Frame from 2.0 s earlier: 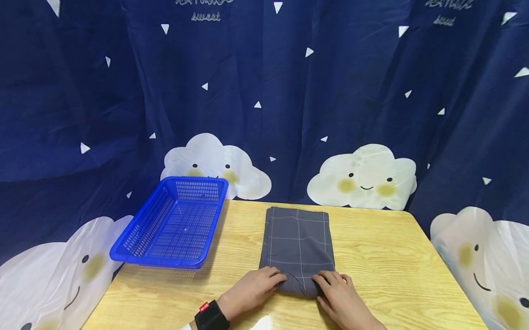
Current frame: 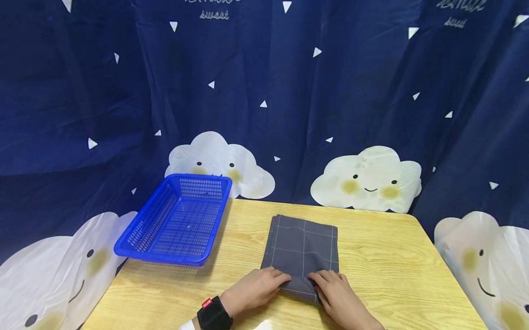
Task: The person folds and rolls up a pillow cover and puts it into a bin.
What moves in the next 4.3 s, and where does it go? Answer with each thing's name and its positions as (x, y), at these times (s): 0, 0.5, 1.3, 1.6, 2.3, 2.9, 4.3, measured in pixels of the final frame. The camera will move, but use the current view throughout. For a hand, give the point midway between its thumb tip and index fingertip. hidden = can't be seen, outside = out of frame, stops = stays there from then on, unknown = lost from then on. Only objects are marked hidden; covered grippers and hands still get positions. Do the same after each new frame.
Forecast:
left hand: (288, 282) (286, 280) (288, 282) (288, 279) (290, 291) (292, 287) (294, 291)
right hand: (312, 283) (307, 289) (307, 280) (306, 283) (310, 287) (317, 284) (319, 292)

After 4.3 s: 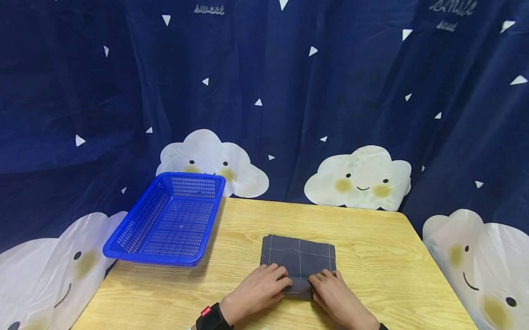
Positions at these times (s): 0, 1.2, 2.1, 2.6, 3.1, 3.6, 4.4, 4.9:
gray checked pillow cover: (298, 265) (298, 262) (298, 263) (299, 278) (300, 280) (298, 279) (298, 272) (295, 267)
left hand: (289, 290) (288, 283) (285, 276) (286, 287) (288, 295) (290, 300) (286, 286) (282, 275)
right hand: (314, 290) (307, 282) (310, 280) (309, 286) (306, 288) (305, 278) (306, 277) (308, 269)

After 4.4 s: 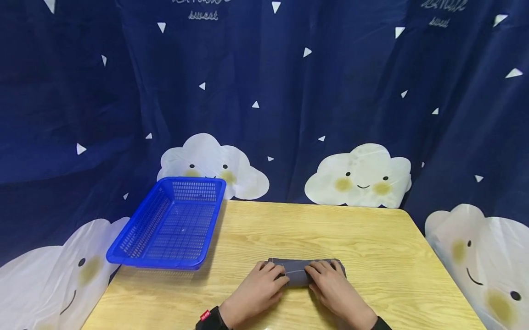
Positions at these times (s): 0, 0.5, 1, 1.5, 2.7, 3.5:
gray checked pillow cover: (300, 272) (296, 266) (299, 257) (299, 252) (182, 206) (200, 223)
left hand: (288, 286) (284, 275) (282, 263) (277, 255) (170, 225) (195, 247)

